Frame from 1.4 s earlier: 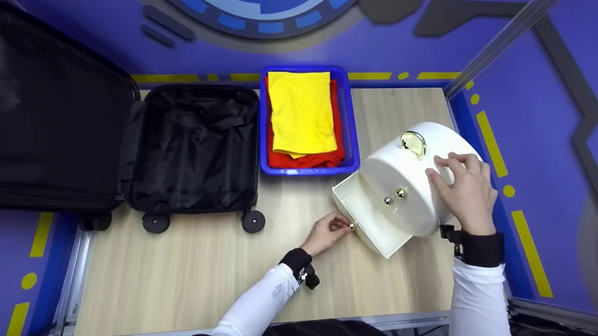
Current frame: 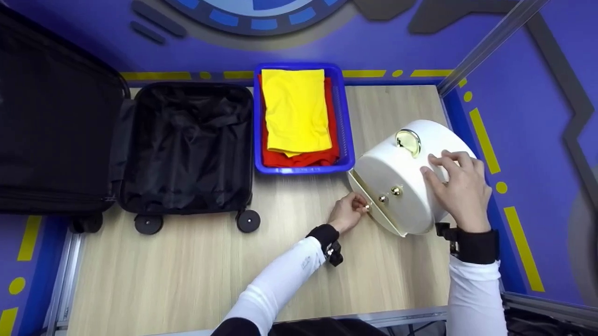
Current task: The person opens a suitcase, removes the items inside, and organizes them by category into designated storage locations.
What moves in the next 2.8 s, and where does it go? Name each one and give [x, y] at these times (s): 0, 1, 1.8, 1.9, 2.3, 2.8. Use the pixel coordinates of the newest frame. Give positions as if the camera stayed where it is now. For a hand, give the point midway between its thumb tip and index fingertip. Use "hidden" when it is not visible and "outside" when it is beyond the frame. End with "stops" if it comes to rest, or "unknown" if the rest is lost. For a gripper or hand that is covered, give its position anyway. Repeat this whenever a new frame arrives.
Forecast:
white cosmetic storage box: [414, 175] [414, 175] [419, 173] [419, 173] [418, 156] [400, 103]
left hand: [368, 211] [344, 201] [258, 196] stops
right hand: [429, 167] [429, 170] [390, 184] [388, 180] [392, 166] [397, 119]

